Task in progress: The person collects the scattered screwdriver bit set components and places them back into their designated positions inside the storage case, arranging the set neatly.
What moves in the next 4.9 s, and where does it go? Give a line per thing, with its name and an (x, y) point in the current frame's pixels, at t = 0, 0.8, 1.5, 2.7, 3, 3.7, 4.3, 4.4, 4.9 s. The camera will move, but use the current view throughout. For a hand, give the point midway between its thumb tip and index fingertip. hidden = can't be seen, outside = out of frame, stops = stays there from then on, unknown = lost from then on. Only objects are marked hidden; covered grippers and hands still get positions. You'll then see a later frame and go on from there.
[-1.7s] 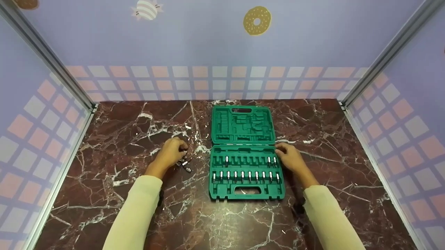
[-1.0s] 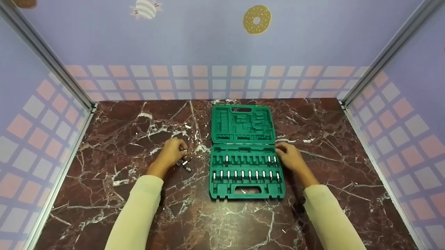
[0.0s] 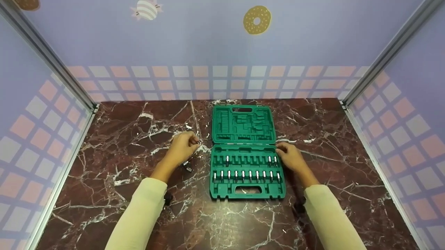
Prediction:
small chrome bit socket: (197, 144) (229, 149) (254, 154) (264, 159) stops
left hand: (197, 141) (229, 147) (253, 152) (263, 153) (261, 152) (261, 150) (247, 141) (243, 140) (219, 137)

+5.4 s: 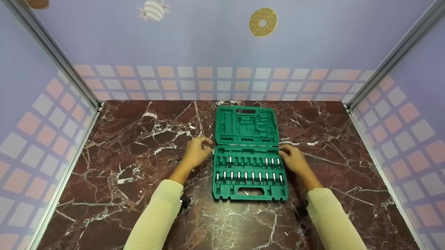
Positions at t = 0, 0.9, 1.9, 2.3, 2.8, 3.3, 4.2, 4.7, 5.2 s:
small chrome bit socket: (210, 151) (211, 151) (211, 151) (212, 149) (215, 144) (229, 146) (253, 154) (260, 157) (261, 161)
left hand: (209, 144) (210, 147) (207, 149) (209, 147) (214, 142) (228, 142) (252, 151) (259, 155) (260, 157)

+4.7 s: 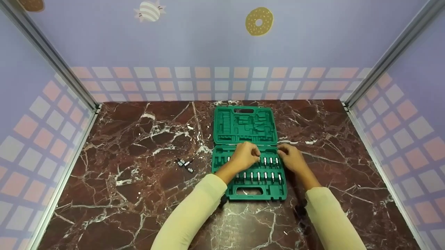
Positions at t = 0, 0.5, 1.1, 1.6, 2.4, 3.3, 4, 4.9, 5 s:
left hand: (257, 154) (259, 156) (257, 153) (256, 152) (257, 150) (218, 149) (189, 160) (183, 162) (183, 162)

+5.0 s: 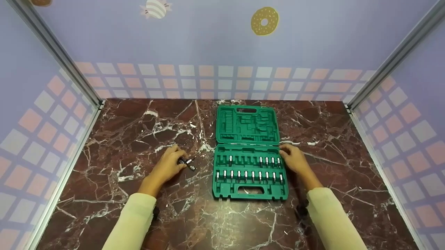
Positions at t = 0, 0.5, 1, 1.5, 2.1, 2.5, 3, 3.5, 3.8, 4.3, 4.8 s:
small chrome bit socket: (181, 162) (181, 161) (183, 163) (184, 162) (190, 157) (198, 156) (214, 154) (235, 154) (243, 155) (253, 156) (254, 159)
left hand: (185, 160) (183, 159) (183, 161) (183, 160) (190, 155) (198, 154) (215, 153) (234, 153) (242, 153) (253, 154) (254, 155)

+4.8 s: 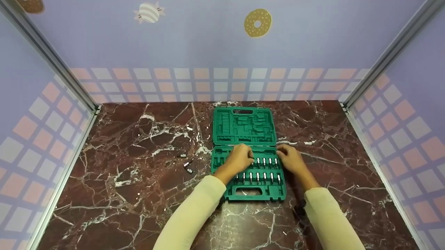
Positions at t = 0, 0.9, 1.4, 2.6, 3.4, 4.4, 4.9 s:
left hand: (251, 156) (249, 154) (249, 152) (220, 144) (183, 147) (182, 153) (182, 152)

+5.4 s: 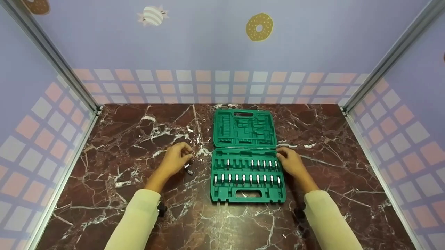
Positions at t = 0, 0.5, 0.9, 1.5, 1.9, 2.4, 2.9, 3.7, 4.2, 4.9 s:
small chrome bit socket: (191, 153) (204, 150) (217, 151) (234, 156) (243, 157) (246, 161) stops
left hand: (190, 151) (203, 148) (216, 149) (234, 154) (243, 156) (246, 158) (245, 156) (245, 155) (243, 152) (227, 150)

